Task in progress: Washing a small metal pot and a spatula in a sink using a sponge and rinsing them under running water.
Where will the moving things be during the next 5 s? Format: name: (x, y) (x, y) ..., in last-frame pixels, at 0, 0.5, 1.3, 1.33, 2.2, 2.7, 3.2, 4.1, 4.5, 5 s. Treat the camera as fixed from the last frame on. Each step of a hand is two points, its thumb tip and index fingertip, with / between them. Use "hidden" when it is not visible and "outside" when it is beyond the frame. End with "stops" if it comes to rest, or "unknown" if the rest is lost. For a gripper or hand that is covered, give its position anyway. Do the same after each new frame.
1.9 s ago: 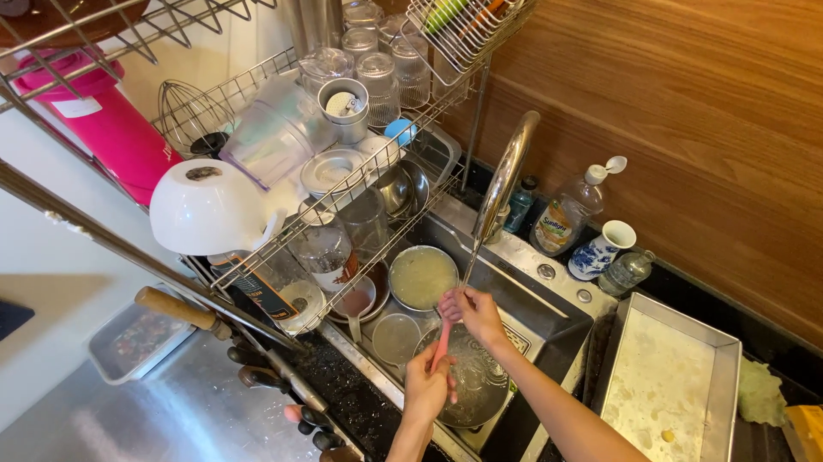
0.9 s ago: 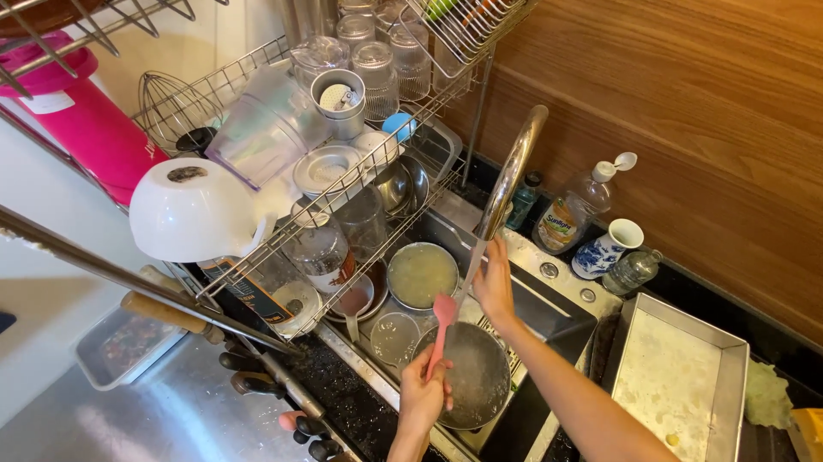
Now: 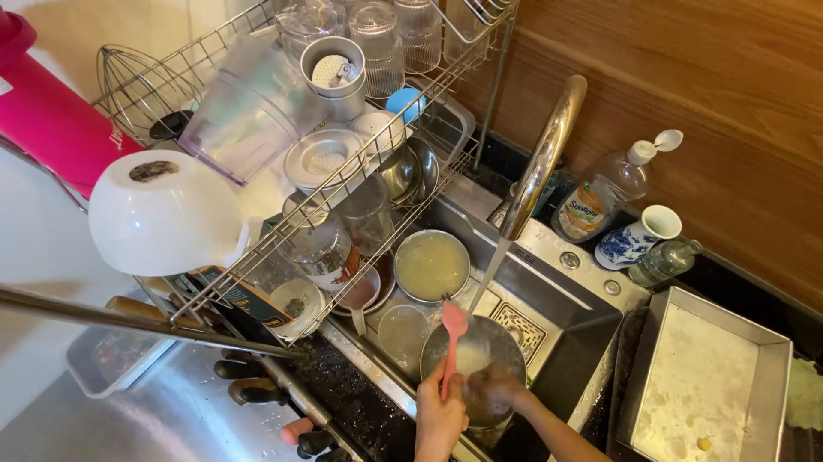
pink silicone spatula: (451, 344) (477, 312) (489, 376) (488, 377) (469, 337) (456, 355) (467, 345) (471, 338) stops
mesh dish scrubber: (473, 389) (478, 248) (481, 314) (478, 315) (485, 282) (462, 306) (477, 288) (468, 310) (478, 298) (471, 298)
left hand: (455, 378)/(444, 357) (479, 345)/(488, 317) (497, 413)/(484, 375) (496, 416)/(483, 379) (471, 375)/(458, 349) (463, 390)/(456, 356) (471, 381)/(458, 352) (476, 383)/(463, 351) (477, 393)/(463, 357) (484, 395)/(466, 361)
right hand: (467, 381)/(478, 397) (481, 260)/(483, 263) (482, 294)/(505, 293) (485, 294)/(506, 292) (476, 267)/(510, 230) (436, 307)/(456, 306) (465, 282)/(474, 279) (450, 283)/(462, 285) (471, 302)/(465, 289) (476, 290)/(489, 282)

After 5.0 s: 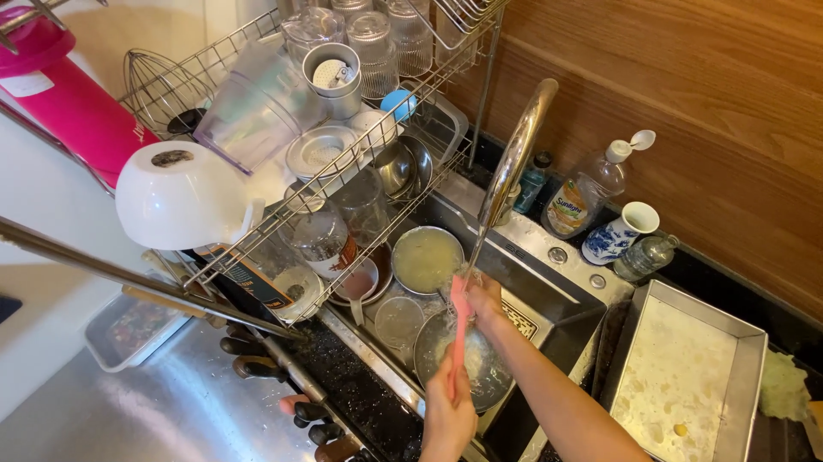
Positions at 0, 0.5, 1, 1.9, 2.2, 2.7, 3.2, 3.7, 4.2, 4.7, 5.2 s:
pink silicone spatula: (460, 326) (467, 298) (454, 278) (437, 281) (442, 301) (467, 319) (477, 321) (465, 325) (470, 325) (468, 307) (469, 324)
mesh dish scrubber: (460, 287) (455, 291) (466, 300) (465, 321) (464, 327) hidden hidden hidden hidden hidden hidden
left hand: (465, 371)/(451, 342) (472, 343)/(469, 338) (448, 268)/(423, 265) (443, 267)/(447, 254) (429, 279)/(436, 271) (465, 294)/(459, 292) (459, 282)/(463, 279) (450, 283)/(457, 280) (449, 275)/(461, 281) (479, 288)/(490, 305) (449, 273)/(457, 288)
right hand: (464, 279)/(479, 272) (451, 266)/(479, 277) (447, 293)/(455, 310) (457, 321)/(455, 315) (456, 351)/(465, 326) (485, 347)/(482, 364) (477, 339)/(477, 356) (468, 349)/(461, 355) (473, 348)/(461, 352) (478, 331)/(481, 349) (474, 340)/(470, 363)

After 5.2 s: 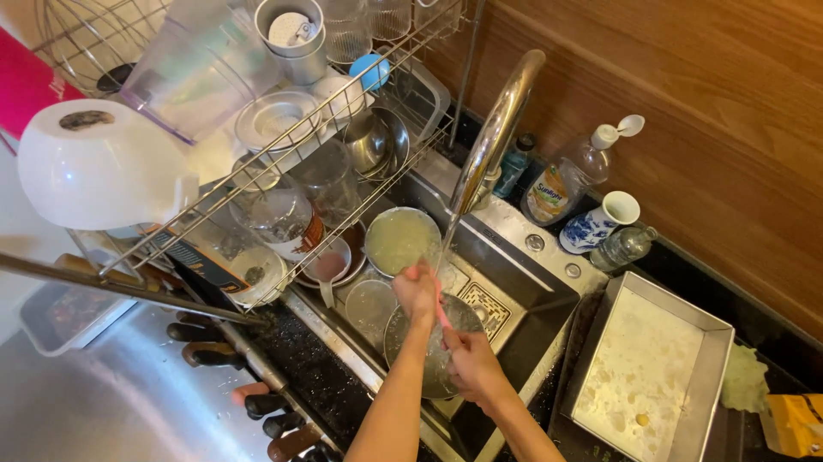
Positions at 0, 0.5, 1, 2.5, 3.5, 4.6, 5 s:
pink silicone spatula: (440, 312) (426, 307) (422, 304) (420, 282) (452, 278) (500, 306) (666, 186)
left hand: (423, 258)/(430, 274) (417, 260)/(420, 280) (402, 258)/(413, 268) (420, 264)/(419, 254) (457, 249)/(453, 262) (517, 341)/(545, 317) unknown
right hand: (444, 329)/(439, 353) (436, 331)/(430, 356) (439, 326)/(433, 335) (414, 282)/(411, 261) (458, 208)/(453, 214) (491, 308)/(489, 326) (668, 166)/(682, 133)

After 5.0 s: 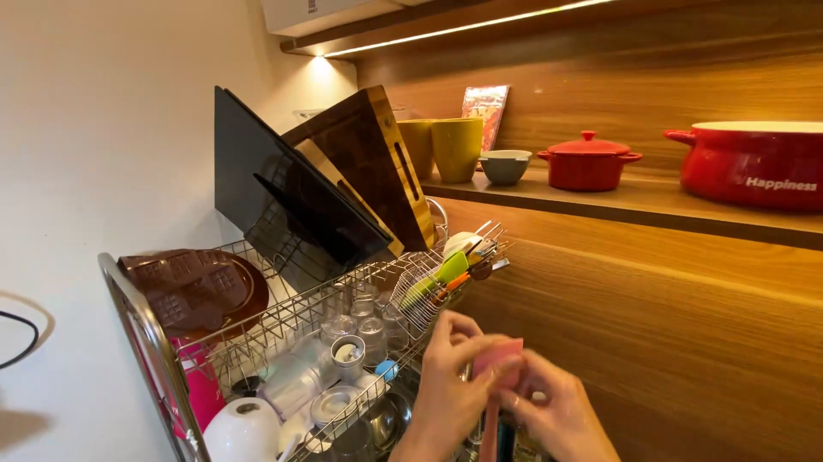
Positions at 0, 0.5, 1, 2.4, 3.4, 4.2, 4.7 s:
pink silicone spatula: (494, 398) (550, 220) (452, 245) (409, 291) stops
left hand: (513, 357)/(510, 337) (417, 362)/(429, 353) (405, 405)/(416, 398) outside outside outside outside
right hand: (493, 391)/(494, 379) (551, 213)/(587, 201) (469, 232)/(482, 215) outside outside outside (470, 458)/(474, 436)

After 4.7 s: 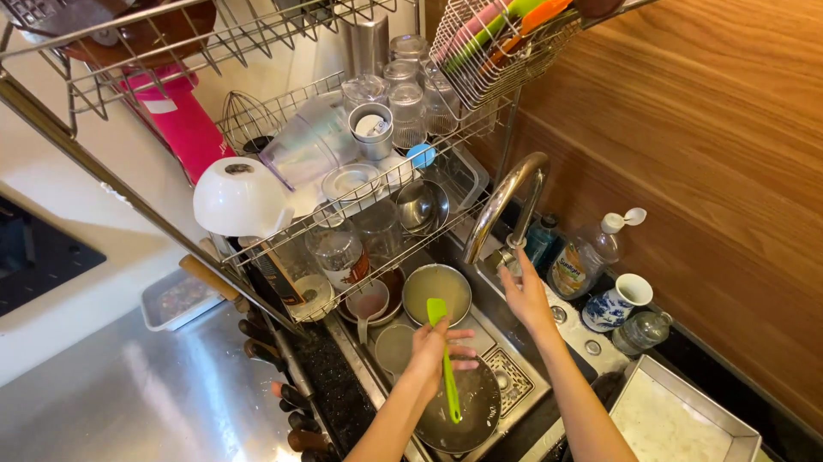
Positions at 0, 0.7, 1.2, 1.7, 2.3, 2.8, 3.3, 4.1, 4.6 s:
green silicone spatula: (445, 354) (448, 345) (447, 343) (455, 339) (460, 343) (451, 326) (447, 354) (457, 322) (462, 308)
mesh dish scrubber: hidden hidden hidden hidden (477, 336) (468, 313) (460, 317) (463, 295) (460, 286)
left hand: (446, 320)/(448, 320) (439, 305)/(451, 310) (436, 306)/(453, 307) (453, 305)/(466, 307) (465, 318)/(463, 309) (452, 326)/(456, 315) (457, 327)/(462, 326) (457, 334)/(454, 316) (459, 317)/(457, 303)
right hand: (502, 269)/(515, 248) (488, 278)/(491, 257) (466, 367)/(461, 349) (435, 430)/(441, 431) (486, 311)/(488, 313) (457, 291)/(458, 298) (481, 294)/(472, 299) (471, 279)/(489, 271) (467, 274)/(495, 255)

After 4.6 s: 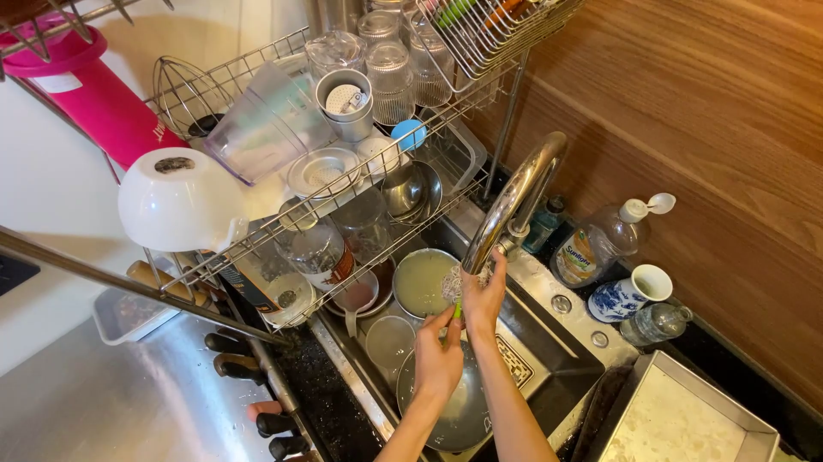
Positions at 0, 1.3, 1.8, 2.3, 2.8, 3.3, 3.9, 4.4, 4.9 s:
green silicone spatula: (458, 312) (463, 288) (435, 276) (440, 292) (436, 279) (430, 279) (455, 326) (469, 323) (464, 337)
mesh dish scrubber: (455, 285) (443, 298) (452, 288) (454, 288) (445, 290) (461, 354) hidden hidden hidden
left hand: (455, 324)/(452, 306) (455, 339)/(458, 326) (435, 251)/(454, 256) (433, 270)/(456, 286) (435, 258)/(437, 295) (432, 275)/(428, 291) (457, 302)/(464, 310) (466, 296)/(477, 299) (460, 280)/(465, 304)
right hand: (463, 272)/(493, 249) (457, 280)/(454, 292) (437, 311)/(442, 315) (438, 302)/(442, 292) (439, 291)/(444, 289) (454, 354)/(455, 350) (462, 330)/(451, 326) (463, 336)/(456, 356) (461, 342)/(452, 352)

